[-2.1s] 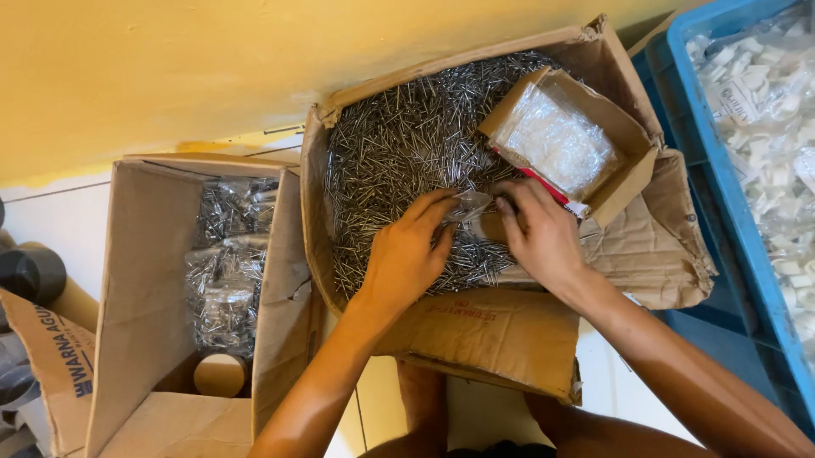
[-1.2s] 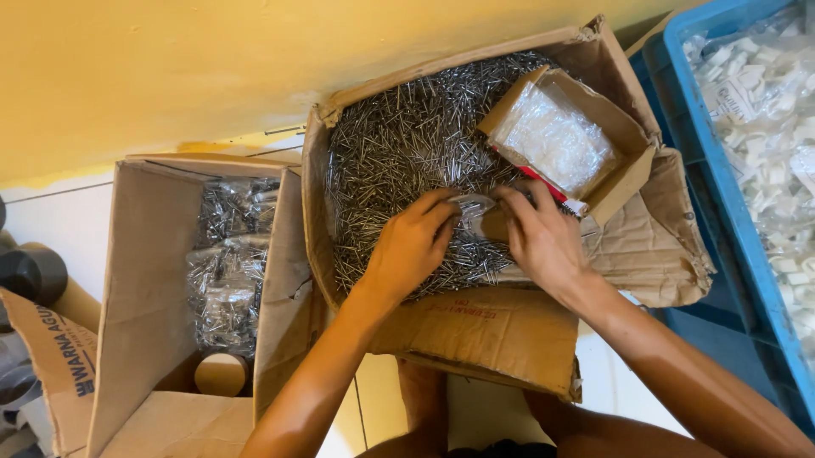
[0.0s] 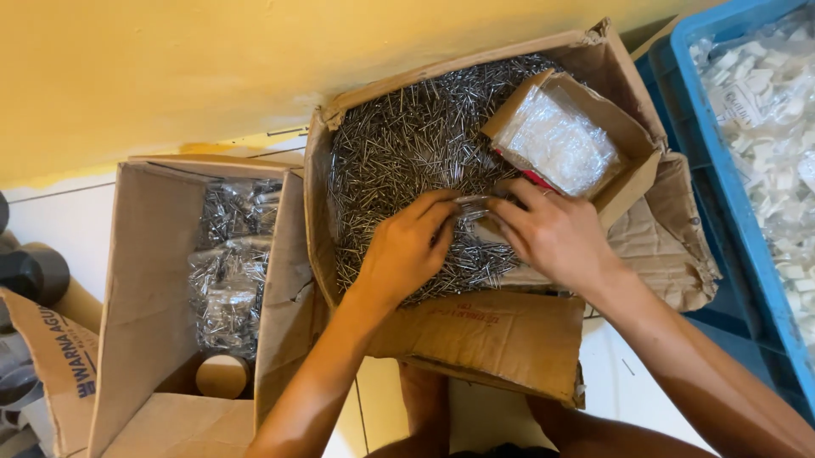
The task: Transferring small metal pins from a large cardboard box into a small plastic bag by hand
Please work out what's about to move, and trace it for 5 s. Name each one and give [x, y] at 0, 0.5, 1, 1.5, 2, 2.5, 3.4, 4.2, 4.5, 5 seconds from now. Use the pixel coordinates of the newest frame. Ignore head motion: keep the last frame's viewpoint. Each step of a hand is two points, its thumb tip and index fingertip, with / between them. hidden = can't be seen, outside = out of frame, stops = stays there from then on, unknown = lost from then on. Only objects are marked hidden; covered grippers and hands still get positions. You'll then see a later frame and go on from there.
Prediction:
small clear plastic bag: [470, 209] [464, 198] [451, 189] [468, 204] [474, 208] [468, 209] [475, 211] stops
left hand: [447, 220]/[457, 209] [441, 219]/[450, 205] [435, 213]/[440, 200] [446, 219]/[454, 206] [458, 225]/[470, 214] [447, 222]/[457, 210] [459, 233]/[473, 224] [449, 228]/[465, 212] [444, 225]/[458, 210] [446, 218]/[454, 208]
right hand: [499, 217]/[491, 207] [507, 236]/[496, 215] [499, 214]/[502, 199] [515, 207]/[516, 193] [487, 210]/[487, 199] [500, 222]/[486, 209] [501, 232]/[492, 216] [493, 234]/[487, 217] [499, 219]/[497, 209] [517, 230]/[501, 207]

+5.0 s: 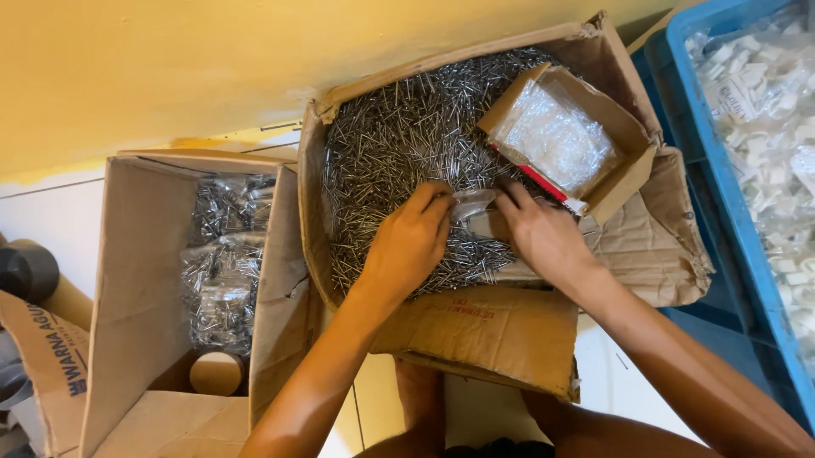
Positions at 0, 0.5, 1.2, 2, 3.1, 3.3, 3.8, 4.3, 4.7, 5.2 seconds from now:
right hand: [513, 227]/[497, 205] [516, 222]/[498, 207] [497, 209]/[501, 190] [486, 220]/[473, 207] [499, 215]/[491, 188] [511, 227]/[503, 207] [514, 220]/[501, 207] [508, 196]/[509, 184] [484, 202]/[489, 188] [489, 210]/[479, 202]

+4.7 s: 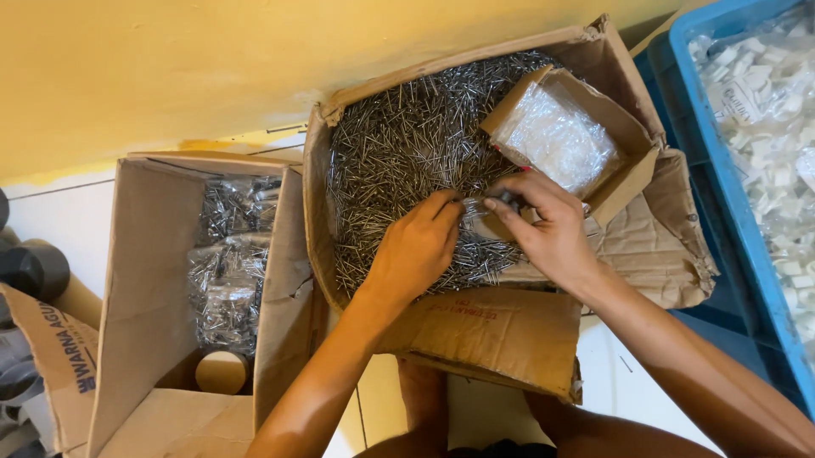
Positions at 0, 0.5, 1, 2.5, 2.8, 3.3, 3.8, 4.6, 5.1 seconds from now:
left hand: [450, 222]/[461, 211] [448, 222]/[460, 210] [447, 220]/[456, 211] [440, 208]/[447, 199] [453, 223]/[463, 211] [457, 225]/[468, 212] [459, 225]/[469, 212] [455, 219]/[464, 207] [458, 214]/[462, 208]
right hand: [485, 204]/[490, 191] [490, 212]/[480, 204] [499, 217]/[491, 197] [498, 222]/[490, 205] [502, 209]/[503, 194] [491, 217]/[487, 206] [495, 215]/[484, 206] [509, 207]/[500, 194] [523, 227]/[514, 199]

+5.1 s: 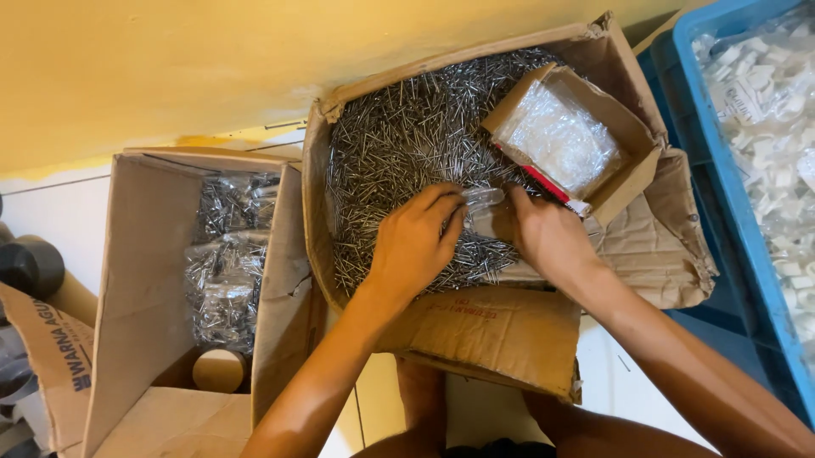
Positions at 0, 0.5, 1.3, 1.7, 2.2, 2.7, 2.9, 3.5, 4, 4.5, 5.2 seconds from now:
small clear plastic bag: [480, 201] [477, 204] [478, 206] [473, 206] [473, 206] [480, 209] [460, 196] [409, 175] [400, 176] [406, 172] [443, 188]
left hand: [460, 212]/[464, 206] [458, 208]/[460, 205] [460, 211]/[466, 202] [462, 214]/[466, 199] [456, 216]/[466, 200] [462, 228]/[471, 214] [441, 211]/[448, 200] [395, 194]/[397, 182] [385, 189]/[386, 179] [390, 189]/[393, 179] [427, 203]/[433, 190]
right hand: [524, 225]/[516, 197] [529, 218]/[515, 195] [513, 205]/[516, 192] [494, 216]/[497, 208] [494, 216]/[499, 210] [513, 220]/[512, 206] [512, 227]/[506, 204] [442, 206]/[456, 176] [432, 229]/[436, 185] [451, 215]/[449, 178] [472, 195]/[470, 183]

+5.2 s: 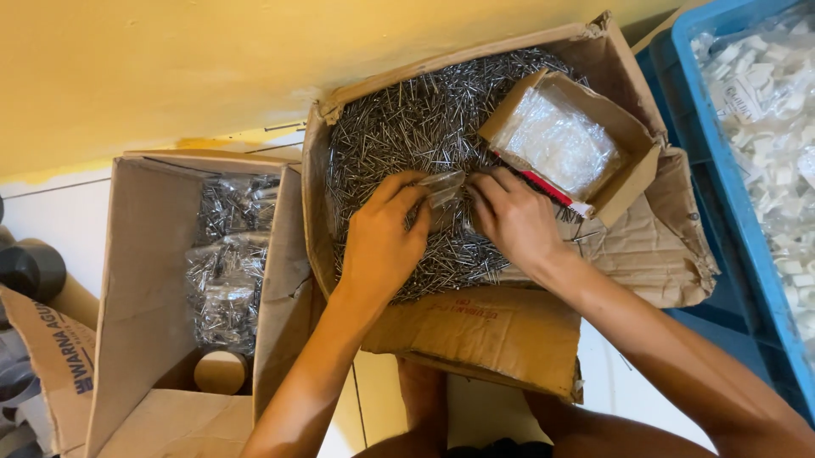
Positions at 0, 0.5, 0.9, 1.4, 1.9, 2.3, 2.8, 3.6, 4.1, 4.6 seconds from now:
small clear plastic bag: [442, 190] [478, 205] [471, 204] stops
pinch of small metal pins: hidden [512, 181] [494, 191] [487, 195] [487, 194] [487, 195] [483, 194] [480, 196] [483, 193] hidden
left hand: [427, 205]/[432, 192] [460, 223]/[467, 212] stops
right hand: [472, 196]/[470, 184] [507, 182]/[510, 168] [496, 194]/[490, 178] [488, 201]/[485, 188] [488, 203]/[483, 188] [489, 206]/[481, 188] [486, 204]/[479, 186] [488, 204]/[481, 188] [487, 206]/[482, 183] [485, 206]/[475, 196]

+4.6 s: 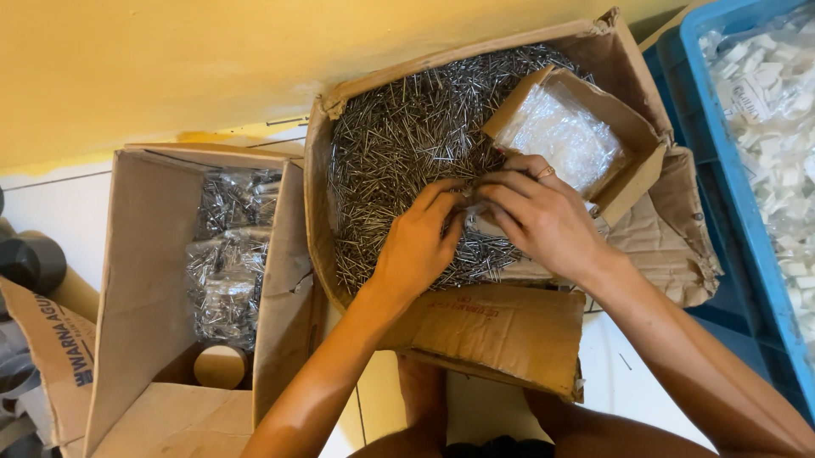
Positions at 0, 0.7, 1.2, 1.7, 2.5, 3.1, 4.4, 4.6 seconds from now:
small clear plastic bag: [469, 200] [474, 204] [452, 216] [456, 234] [442, 208] [438, 163] stops
left hand: [458, 219]/[465, 204] [452, 228]/[464, 213] [408, 246]/[432, 223] [432, 261]/[446, 237] [415, 223]/[426, 202] [416, 180]/[422, 166] [441, 162]/[442, 154] [438, 169]/[444, 159]
right hand: [488, 203]/[478, 193] [492, 218]/[487, 206] [514, 236]/[483, 233] [494, 246]/[480, 241] [477, 237]/[464, 187] [497, 202]/[488, 190] [477, 198]/[464, 184] [479, 194]/[462, 174]

